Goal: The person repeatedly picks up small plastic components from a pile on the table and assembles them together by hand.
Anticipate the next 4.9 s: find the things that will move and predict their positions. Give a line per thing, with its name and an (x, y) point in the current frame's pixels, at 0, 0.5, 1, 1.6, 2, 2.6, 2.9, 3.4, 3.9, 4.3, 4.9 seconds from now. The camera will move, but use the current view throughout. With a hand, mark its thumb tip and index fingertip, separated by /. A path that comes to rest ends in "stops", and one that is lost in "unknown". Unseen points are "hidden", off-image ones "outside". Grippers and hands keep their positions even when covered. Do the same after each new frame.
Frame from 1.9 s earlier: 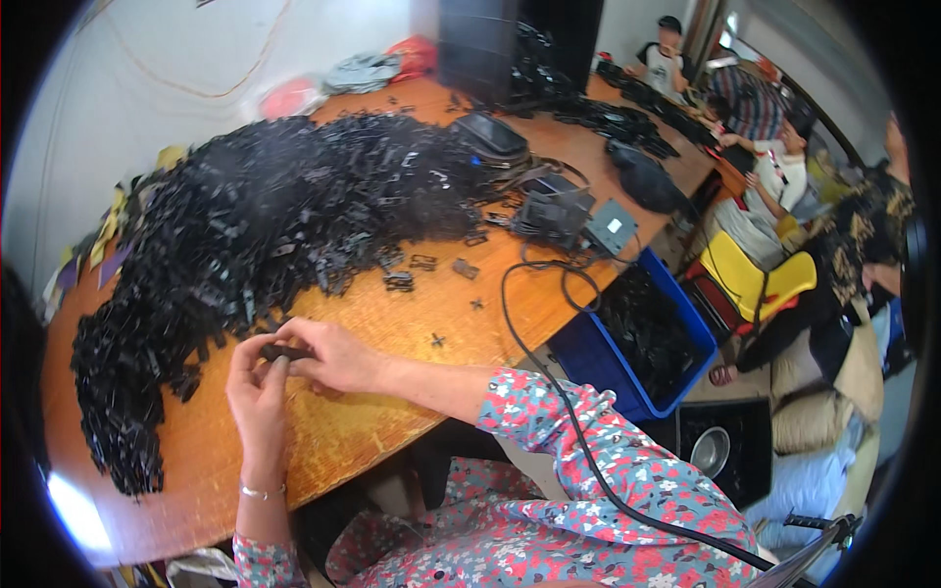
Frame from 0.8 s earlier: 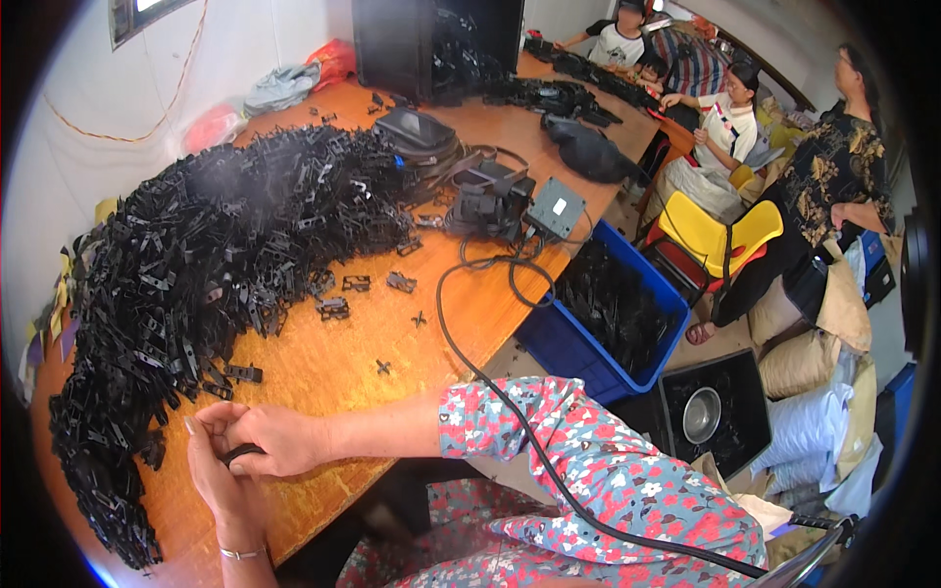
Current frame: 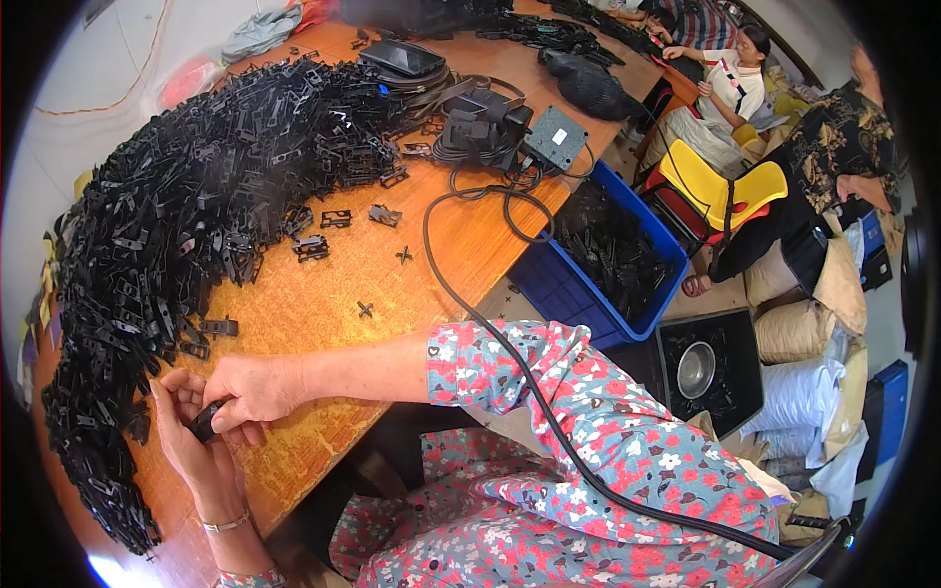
right hand: (220, 428)/(228, 435) (221, 442)/(239, 440) (224, 449)/(238, 442) (227, 454)/(242, 442) (230, 458)/(244, 443) (235, 458)/(248, 444) (233, 455)/(245, 443) (232, 449)/(245, 442) (234, 450)/(245, 442) stops

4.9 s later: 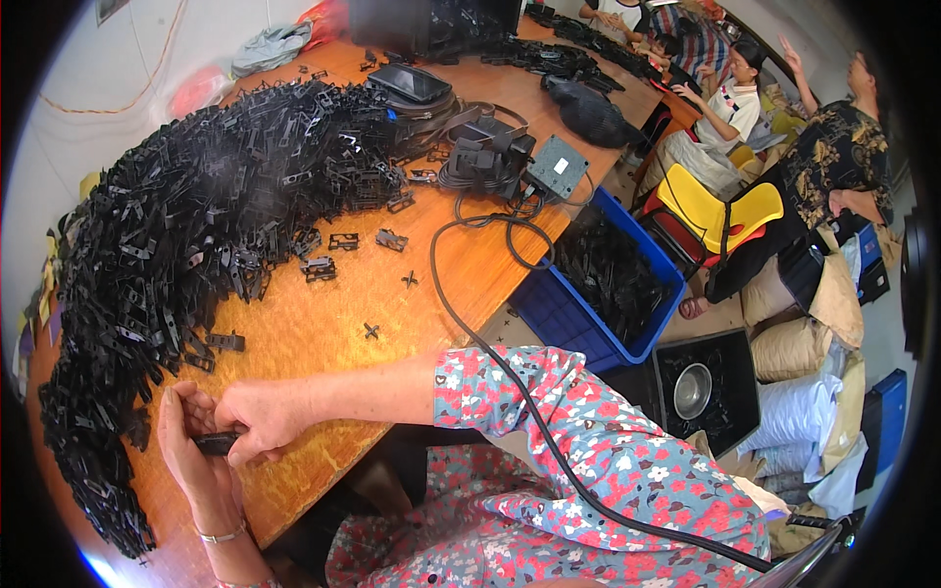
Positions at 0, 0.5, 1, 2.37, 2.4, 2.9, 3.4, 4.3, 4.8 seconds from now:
black plastic clip assembly: (215, 442) (213, 439) (214, 441) (217, 442) (217, 442) (215, 442) (216, 441) (217, 441) (216, 398)
right hand: (242, 463)/(248, 453) (236, 458)/(247, 453) (238, 458)/(250, 452) (241, 462)/(250, 452) (241, 462)/(250, 452) (239, 459)/(250, 451) (239, 461)/(249, 452) (239, 461)/(250, 451) (215, 414)/(227, 416)

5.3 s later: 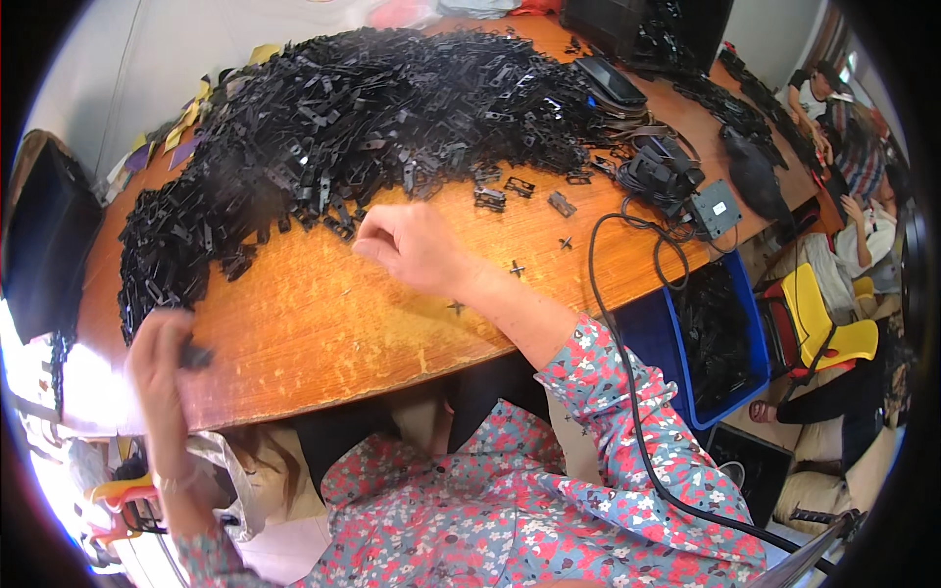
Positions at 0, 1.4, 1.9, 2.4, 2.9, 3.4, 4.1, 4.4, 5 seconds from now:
small black plastic insert: (490, 200) (490, 200) (490, 200) (490, 200) (490, 200) (490, 200) (419, 232) (421, 230) (424, 240)
black plastic clip base: hidden hidden hidden hidden hidden hidden hidden (238, 262) (270, 282)
black plastic clip cover: (372, 223) (372, 223) (372, 223) (372, 223) (372, 223) (372, 223) (332, 264) stops
left hand: (174, 325)/(191, 336) (231, 447)/(233, 451) (207, 444)/(207, 445) (197, 417)/(196, 414) (155, 447)/(151, 442) (295, 274)/(302, 250) (311, 271)/(309, 236) (238, 281)/(232, 262) (263, 286)/(263, 267)
right hand: (358, 242)/(366, 245) (446, 206)/(449, 194) (455, 198)/(455, 190) (455, 204)/(451, 196) (438, 213)/(436, 207) (438, 206)/(428, 202) (429, 240)/(435, 230) (429, 234)/(436, 228) (434, 233)/(432, 225)

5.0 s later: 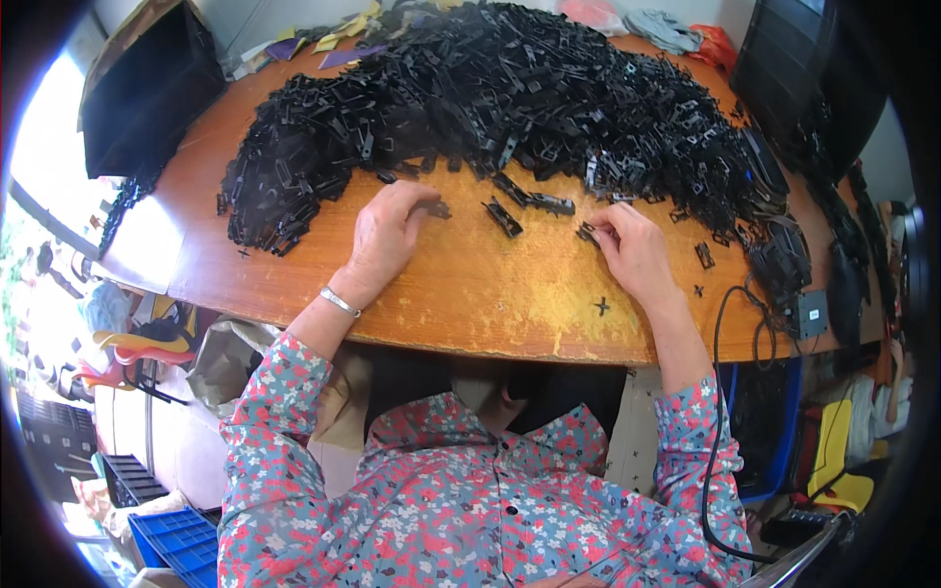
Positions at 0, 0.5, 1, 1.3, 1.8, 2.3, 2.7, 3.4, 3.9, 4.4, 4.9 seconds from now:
small black plastic insert: (587, 234) (581, 238) (561, 242) (551, 257) (554, 289) (728, 276) (593, 296) (542, 286) (533, 299) (535, 305) (539, 306)
black plastic clip base: (432, 209) (457, 238) (514, 236) (538, 254) (544, 286) (724, 277) (590, 298) (541, 290) (533, 303) (536, 308) (542, 310)
black plastic clip cover: (503, 218) (503, 218) (503, 218) (503, 218) (503, 218) (503, 218) (506, 220) (515, 280) (512, 291) (517, 291) (528, 298)
left hand: (422, 210)/(432, 193) (456, 242)/(459, 223) (510, 244)/(515, 220) (535, 266)/(538, 236) (538, 285)/(555, 263) (480, 170)/(491, 145) (492, 227)/(508, 215) (525, 280)/(526, 252) (513, 300)/(522, 273) (519, 307)/(523, 276) (527, 313)/(529, 282)
right hand: (600, 231)/(601, 224) (588, 238)/(594, 230) (569, 246)/(573, 242) (551, 260)/(559, 255) (542, 293)/(536, 283) (743, 277)/(710, 259) (595, 296)/(579, 283) (528, 307)/(540, 290) (523, 320)/(531, 301) (525, 327)/(544, 307) (521, 322)/(543, 295)

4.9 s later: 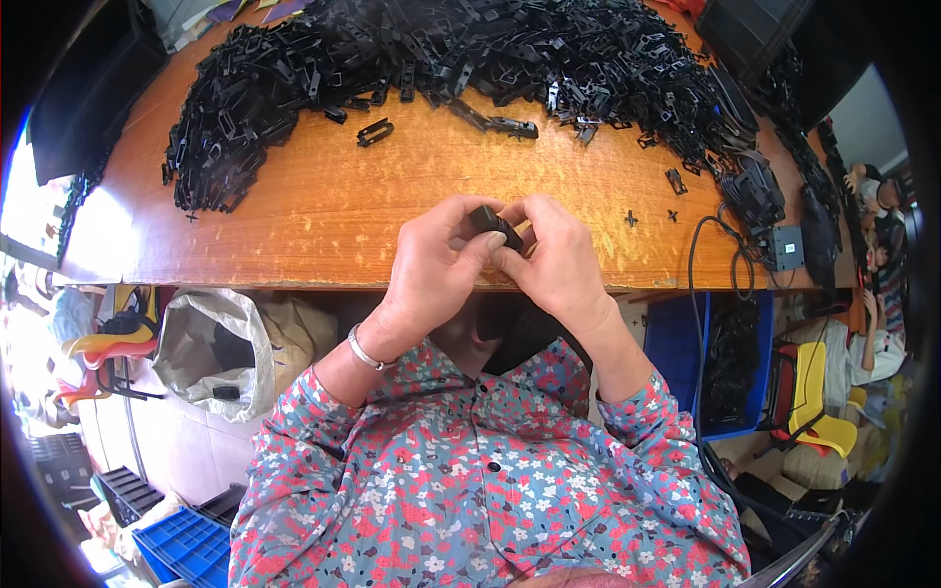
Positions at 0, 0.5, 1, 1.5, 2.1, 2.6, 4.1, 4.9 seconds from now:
black plastic clip cover: (494, 226) (486, 258) (431, 270) (273, 328) hidden hidden hidden hidden
black plastic clip base: (375, 132) (375, 132) (375, 132) (375, 132) (375, 132) (379, 128) (480, 187) (465, 194)
black plastic clip cover: (512, 128) (512, 128) (512, 128) (512, 128) (499, 118) (483, 139) stops
small black plastic insert: hidden hidden hidden hidden hidden (584, 133) (495, 200) (464, 186)
left hand: (495, 242)/(495, 209) (452, 170)/(530, 199) (395, 182)/(432, 190) (239, 262)/(260, 267) (246, 232)/(241, 221) (383, 138)/(376, 117) (476, 192)/(484, 166) (443, 185)/(438, 174)
right hand: (488, 253)/(510, 223) (476, 270)/(469, 255) (439, 286)/(432, 284) (416, 270)/(413, 263) (509, 129)/(516, 118) (594, 136)/(591, 126) (502, 196)/(499, 204) (476, 182)/(478, 176)

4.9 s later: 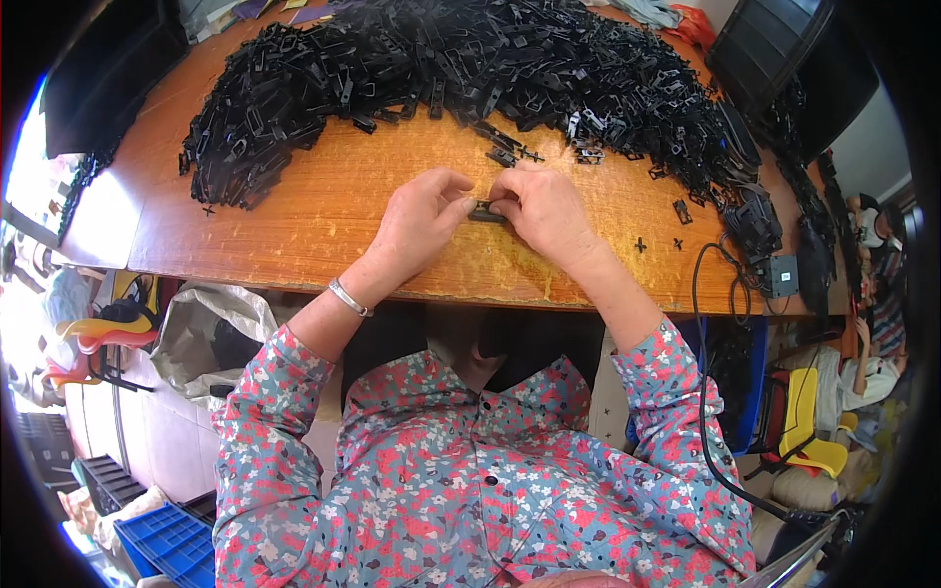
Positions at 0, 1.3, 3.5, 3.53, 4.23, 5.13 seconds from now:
black plastic clip base: (487, 213) (539, 225) (522, 238) (523, 241) hidden hidden
black plastic clip cover: (501, 157) (521, 167) (503, 225) (505, 230) (454, 248) hidden
small black plastic insert: (487, 206) (531, 220) hidden hidden hidden hidden
left hand: (467, 203)/(462, 192) (514, 173)/(524, 161) (497, 219)/(504, 194) (495, 214)/(503, 192) (426, 160)/(461, 173) (185, 334)/(184, 338)
right hand: (498, 202)/(500, 197) (554, 217)/(527, 223) (504, 246)/(502, 228) (503, 247)/(499, 234) (464, 255)/(452, 262) (520, 188)/(522, 175)

